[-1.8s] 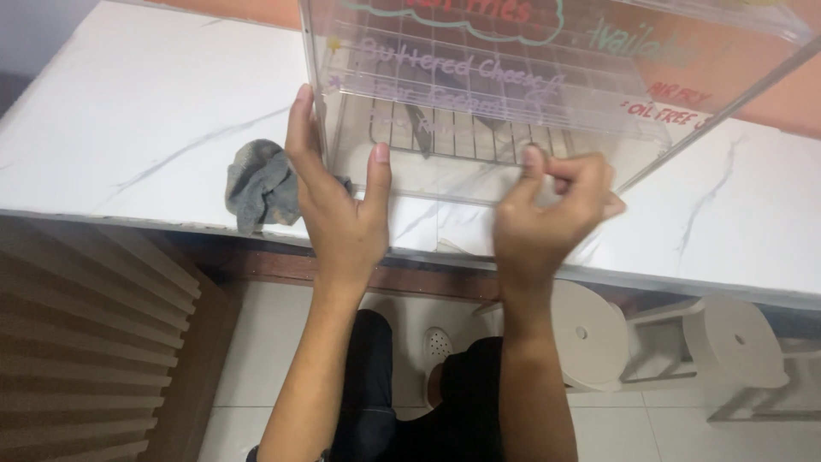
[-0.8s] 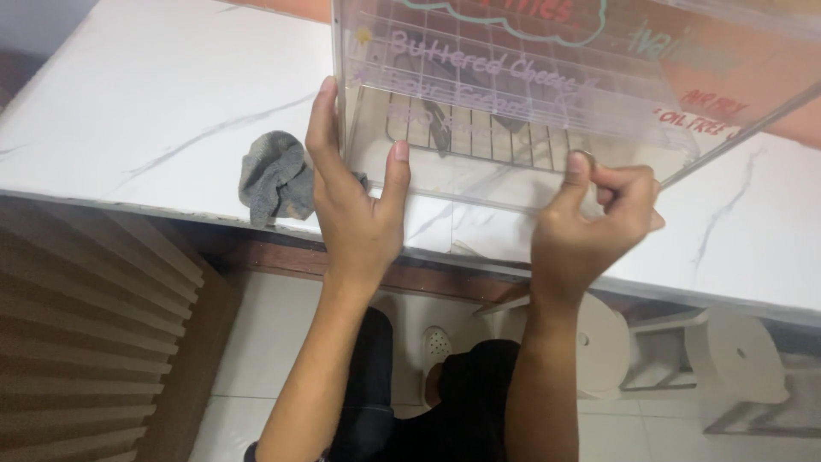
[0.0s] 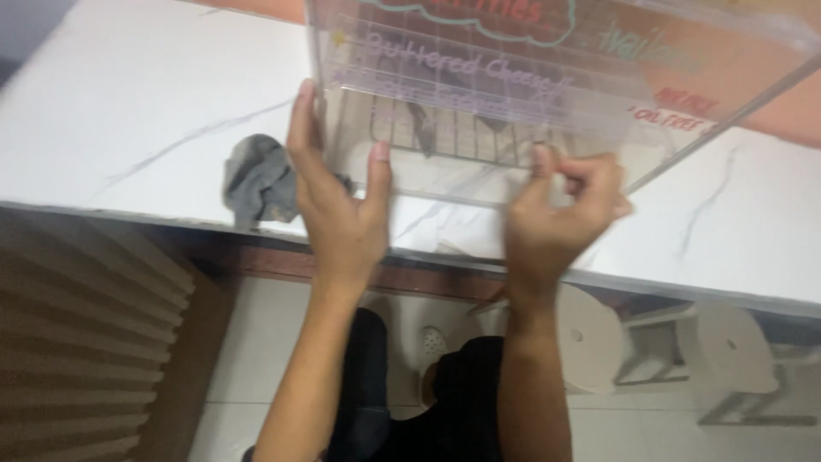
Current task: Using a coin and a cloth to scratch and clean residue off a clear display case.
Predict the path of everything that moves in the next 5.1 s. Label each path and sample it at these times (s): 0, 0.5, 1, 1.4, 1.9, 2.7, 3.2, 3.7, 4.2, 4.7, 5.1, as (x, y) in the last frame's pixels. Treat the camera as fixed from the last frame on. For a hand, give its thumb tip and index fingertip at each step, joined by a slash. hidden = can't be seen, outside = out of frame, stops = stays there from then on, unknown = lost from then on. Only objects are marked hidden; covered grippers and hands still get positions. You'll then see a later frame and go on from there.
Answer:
small metal coin: (546, 150) (535, 146) (585, 157) (601, 160) (586, 151) (511, 157) (552, 139) (528, 150) (523, 152) (528, 152) (556, 145)
right hand: (537, 150)/(555, 176) (542, 145)/(559, 168) (566, 152)/(583, 172) (588, 161)/(605, 178) (568, 154)/(584, 174) (510, 157)/(524, 178) (534, 145)/(545, 170) (512, 155)/(528, 176) (525, 153)/(539, 174) (534, 151)/(547, 176) (538, 151)/(551, 174)

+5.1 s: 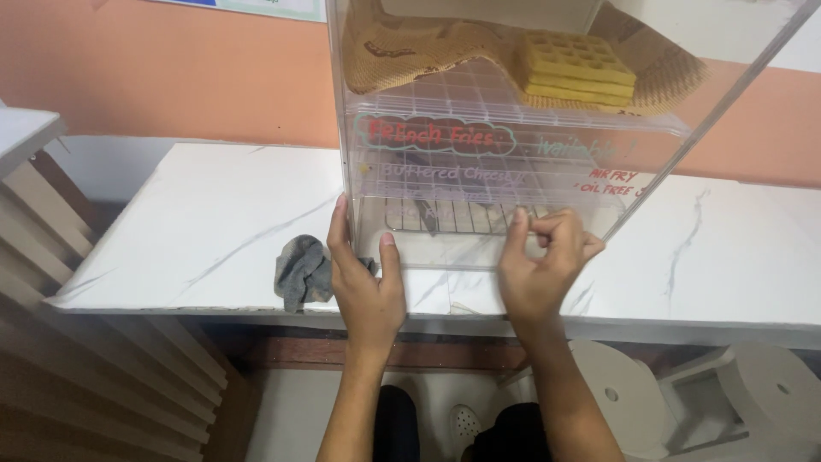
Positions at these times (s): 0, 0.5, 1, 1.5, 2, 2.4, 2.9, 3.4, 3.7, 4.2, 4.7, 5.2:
small metal coin: (522, 212) (499, 205) (504, 218) (486, 234) (486, 244) (474, 220) (476, 213) (482, 210) (482, 202) stops
right hand: (510, 217)/(522, 234) (504, 206)/(519, 224) (496, 219)/(511, 235) (483, 236)/(499, 252) (483, 245)/(501, 262) (471, 223)/(486, 241) (468, 216)/(479, 235) (475, 216)/(484, 237) (480, 208)/(490, 228) (473, 206)/(485, 230) stops

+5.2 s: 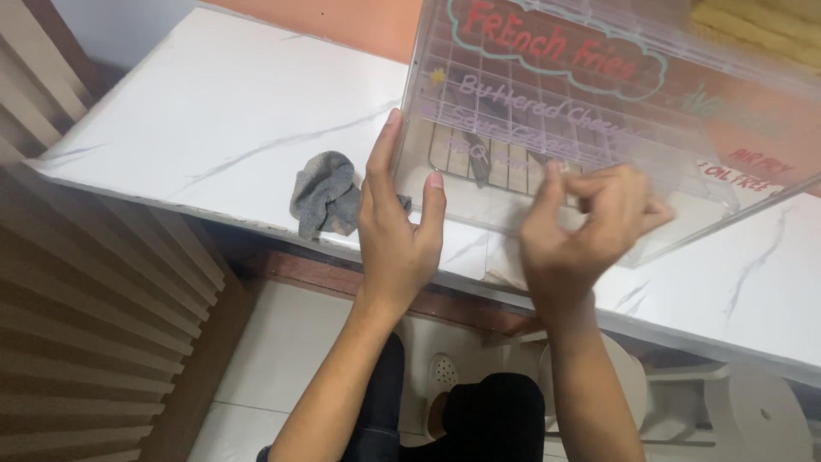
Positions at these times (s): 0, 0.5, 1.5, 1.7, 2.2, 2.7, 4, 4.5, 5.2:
small metal coin: (557, 167) (508, 239) (536, 233) (559, 232) (623, 238) (637, 241) (621, 426) (613, 432) (602, 396)
left hand: (434, 177)/(392, 116) (437, 181)/(395, 118) (443, 180)/(397, 116) (441, 179)/(395, 114) (431, 176)/(389, 114) (431, 170)/(397, 118) (628, 454)/(652, 419) (610, 450)/(633, 419) (595, 429)/(608, 408)
right hand: (543, 171)/(557, 201) (507, 232)/(531, 256) (534, 236)/(515, 255) (565, 229)/(540, 260) (610, 225)/(622, 262) (620, 224)/(637, 264) (612, 388)/(611, 397) (613, 400)/(607, 405) (590, 386)/(589, 386)

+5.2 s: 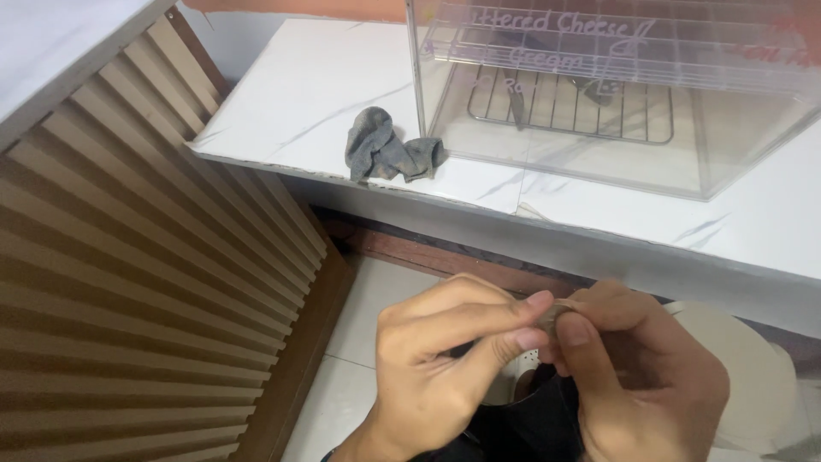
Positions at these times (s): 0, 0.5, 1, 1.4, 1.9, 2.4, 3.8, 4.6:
small metal coin: (559, 317) (536, 321) (523, 306) (522, 299) (516, 295) (519, 294) (515, 302) (516, 318)
left hand: (531, 335)/(536, 312) (510, 313)/(524, 294) (502, 314)/(515, 292) (504, 314)/(514, 285) (500, 309)/(512, 280) (509, 320)/(516, 278) (498, 305)/(510, 295) (499, 322)/(496, 321)
right hand: (567, 319)/(566, 319) (555, 310)/(549, 322) (540, 300)/(535, 306) (538, 294)/(533, 301) (532, 293)/(524, 297) (537, 292)/(533, 298) (518, 305)/(527, 309) (524, 309)/(529, 312)

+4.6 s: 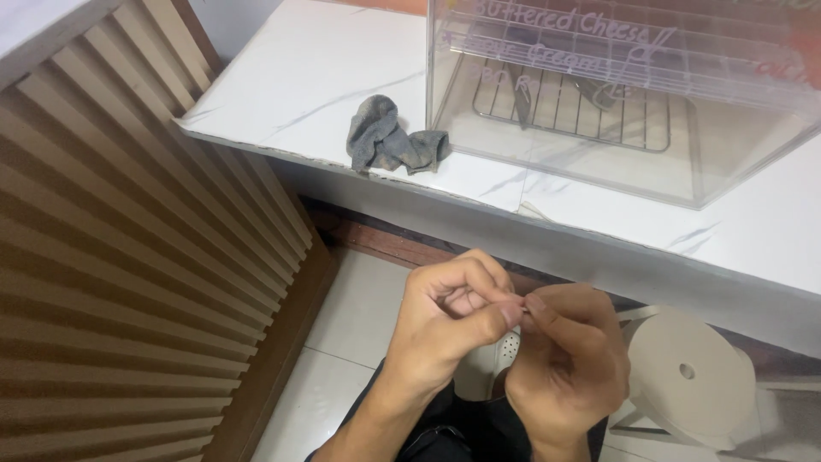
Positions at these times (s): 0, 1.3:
small metal coin: (526, 308) (538, 296)
left hand: (508, 311)/(506, 310) (520, 304)/(524, 303)

